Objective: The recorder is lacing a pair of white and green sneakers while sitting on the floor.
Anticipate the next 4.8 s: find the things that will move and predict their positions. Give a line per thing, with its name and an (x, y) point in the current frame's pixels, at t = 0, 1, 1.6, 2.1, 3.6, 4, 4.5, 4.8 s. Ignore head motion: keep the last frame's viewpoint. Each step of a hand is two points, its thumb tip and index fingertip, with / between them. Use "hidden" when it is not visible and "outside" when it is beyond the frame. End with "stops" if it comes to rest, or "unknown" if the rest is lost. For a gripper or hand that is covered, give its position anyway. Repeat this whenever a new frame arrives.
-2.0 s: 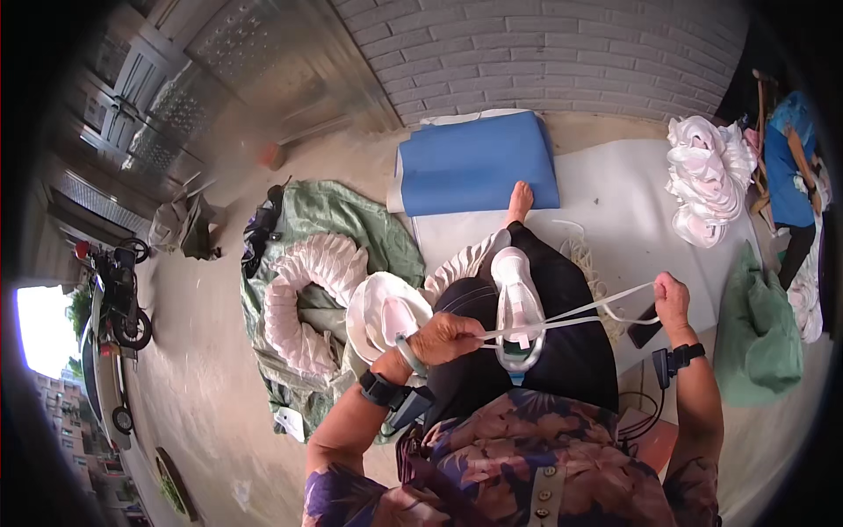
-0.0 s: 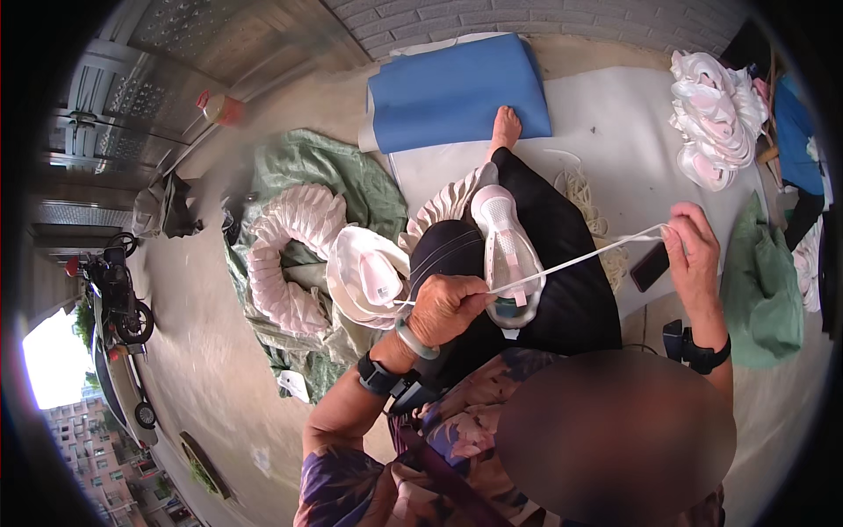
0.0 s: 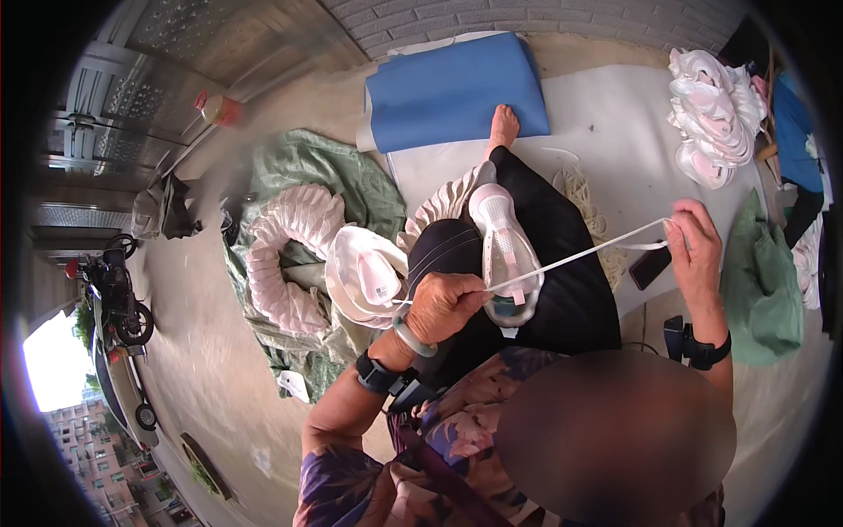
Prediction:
flat white shoelace: (569, 260) (517, 279) (522, 283) (524, 254) (519, 241) (518, 241) (507, 243) (511, 242)
left hand: (486, 296)/(485, 294) (495, 290)/(488, 291) (504, 288)/(500, 290) (517, 261)/(514, 257) (510, 246)/(503, 236) (508, 248)/(501, 237) (506, 250)/(497, 234) (503, 255)/(496, 245)
right hand: (674, 224)/(676, 221) (532, 281)/(540, 280) (537, 282)/(549, 280) (530, 260)/(521, 244) (536, 240)/(535, 239) (534, 239)/(533, 235) (520, 244)/(522, 237) (530, 242)/(531, 238)

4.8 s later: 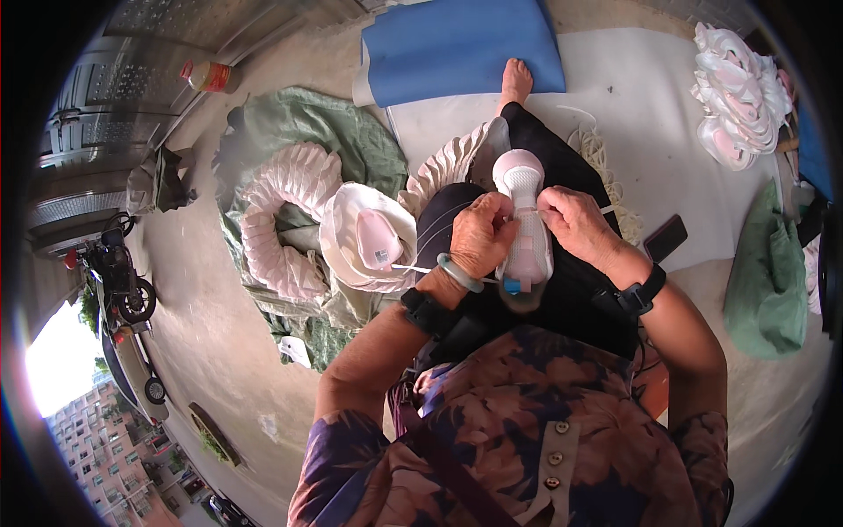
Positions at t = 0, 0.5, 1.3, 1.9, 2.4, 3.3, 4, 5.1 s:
flat white shoelace: (526, 211) (527, 207) (523, 209) (527, 211) (529, 212) (548, 264) (585, 270) (532, 204)
left hand: (515, 224)/(509, 213) (518, 220)/(513, 205) (450, 214)/(448, 216) (492, 233)/(495, 208) (261, 169)/(260, 166) (120, 179)/(123, 169) (65, 215)/(69, 211) (510, 244)/(518, 237)
right hand: (547, 211)/(548, 208) (539, 205)/(542, 204) (562, 212)/(557, 196) (572, 217)/(578, 212) (709, 212)/(709, 206) unknown

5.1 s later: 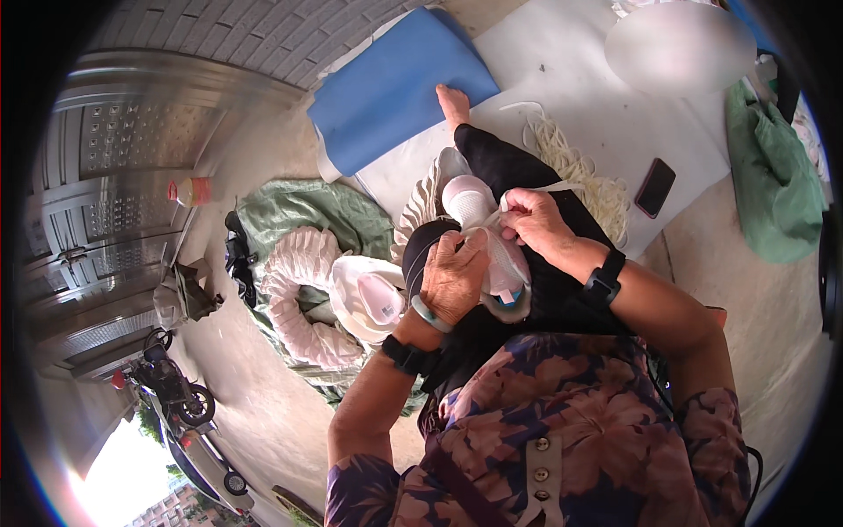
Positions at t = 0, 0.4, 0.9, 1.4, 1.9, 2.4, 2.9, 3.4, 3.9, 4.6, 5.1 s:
left hand: (480, 267)/(483, 258) (477, 270)/(482, 255) (477, 268)/(483, 254) (427, 239)/(429, 247) (465, 235)/(469, 242) (467, 228)/(469, 233) (481, 239)/(468, 224) (478, 247)/(463, 235) (471, 248)/(461, 238) (473, 254)/(459, 230) (470, 253)/(464, 236)
right hand: (502, 217)/(501, 216) (496, 219)/(495, 217) (494, 218)/(492, 215) (489, 230)/(500, 225) (508, 236)/(515, 227) (508, 235)/(514, 228) (511, 239)/(514, 224) (514, 230)/(509, 213) (513, 225)/(502, 208) (481, 247)/(503, 216) (496, 240)/(498, 219)

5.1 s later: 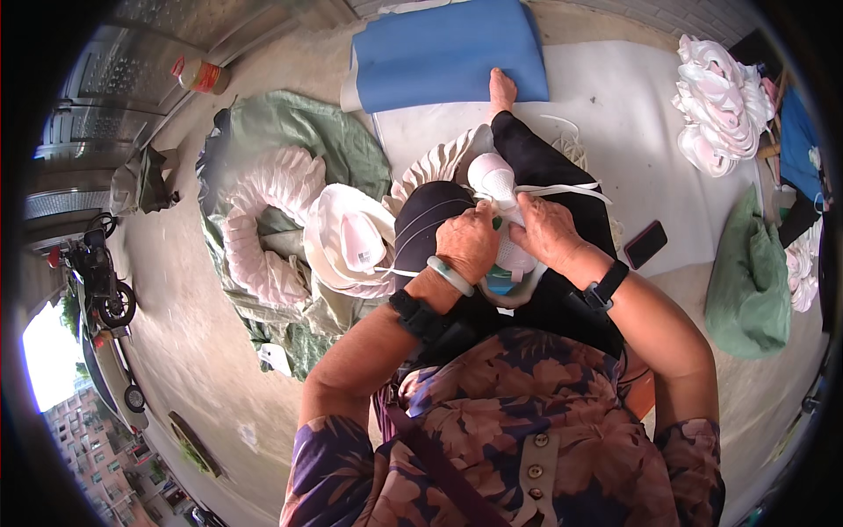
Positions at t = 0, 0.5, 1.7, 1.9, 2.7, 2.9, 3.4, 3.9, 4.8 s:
flat white shoelace: (507, 204) (510, 206) (523, 214) (527, 215) (502, 209) (498, 207) (505, 215) (513, 229) (520, 210)
left hand: (485, 229)/(484, 210) (489, 225)/(495, 217) (488, 222)/(477, 188) (493, 227)/(483, 190) (441, 179)/(430, 160) (419, 174)/(411, 151) (475, 197)/(478, 191) (483, 218)/(489, 211) (512, 218)/(489, 156)
right hand: (512, 226)/(522, 207) (513, 233)/(527, 212) (652, 296)/(662, 308) (674, 315)/(678, 325) (539, 242)/(544, 234) (533, 256)/(534, 251) (591, 346)/(583, 341) (621, 378)/(619, 376) (529, 229)/(531, 187)

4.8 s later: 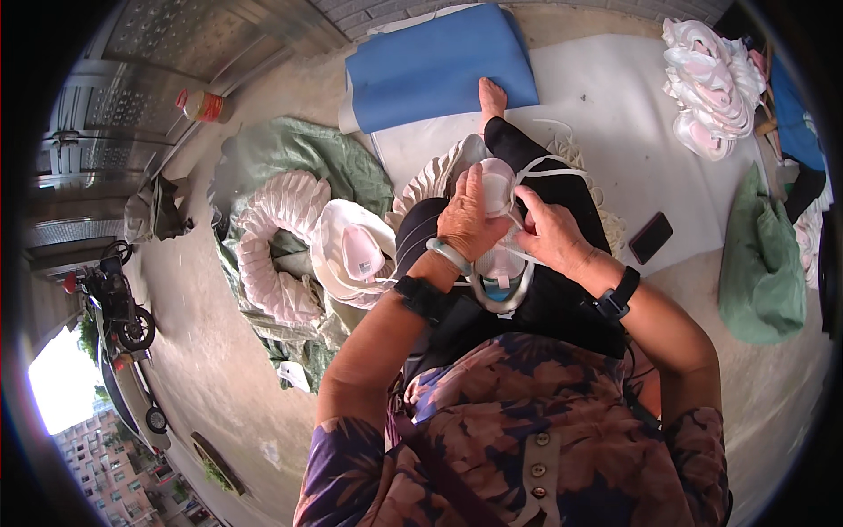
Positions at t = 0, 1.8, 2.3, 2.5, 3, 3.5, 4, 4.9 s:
flat white shoelace: (510, 215) (493, 217) (480, 221) (485, 218) (494, 223) (492, 220) (485, 228) (489, 240)
left hand: (504, 223)/(475, 165) (445, 258)/(441, 261) (270, 344)/(278, 355) (218, 340)/(233, 350) (201, 366)/(219, 370) (239, 352)/(253, 359) (321, 395)/(325, 412) (367, 311)/(370, 316)
right hand: (521, 232)/(518, 191) (521, 228)/(523, 201) (514, 187)/(509, 183) (510, 193)/(513, 194) (513, 182)/(515, 178) (516, 186)/(517, 200) (499, 195)/(507, 213) (529, 253)/(533, 251)

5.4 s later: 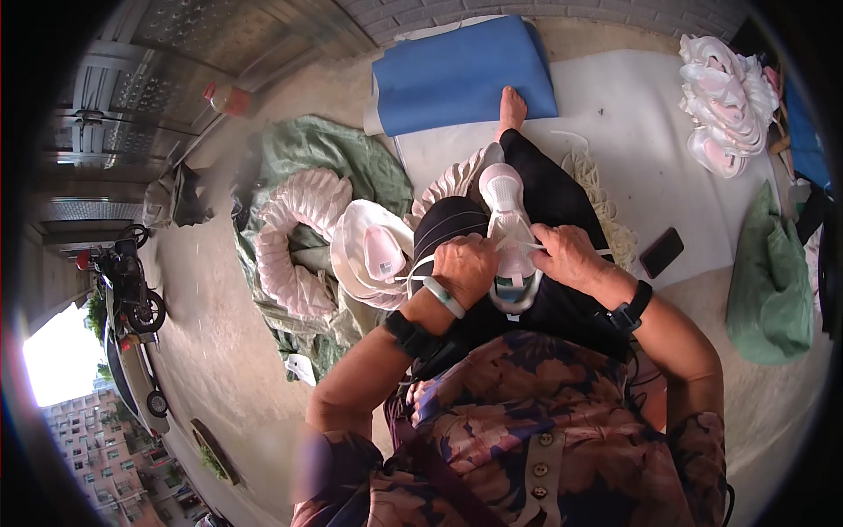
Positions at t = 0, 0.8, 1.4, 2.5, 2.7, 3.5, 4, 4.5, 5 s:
white and pink sneaker: (510, 238) (509, 238) (525, 237) (535, 231) (533, 235) (508, 240) stops
left hand: (494, 259)/(485, 259) (475, 267)/(473, 266) (493, 297)/(491, 290) (524, 304)/(509, 300) (502, 299)/(502, 293) (385, 261)/(383, 262) (271, 307)/(268, 308) (251, 306)/(246, 308) (273, 304)/(267, 308)
right hand: (537, 253)/(539, 236) (540, 250)/(529, 220) (559, 258)/(544, 227) (565, 258)/(544, 225) (560, 255)/(543, 223) (610, 240)/(620, 243) (742, 239)/(742, 234) (783, 265)/(783, 255) (750, 261)/(750, 266)

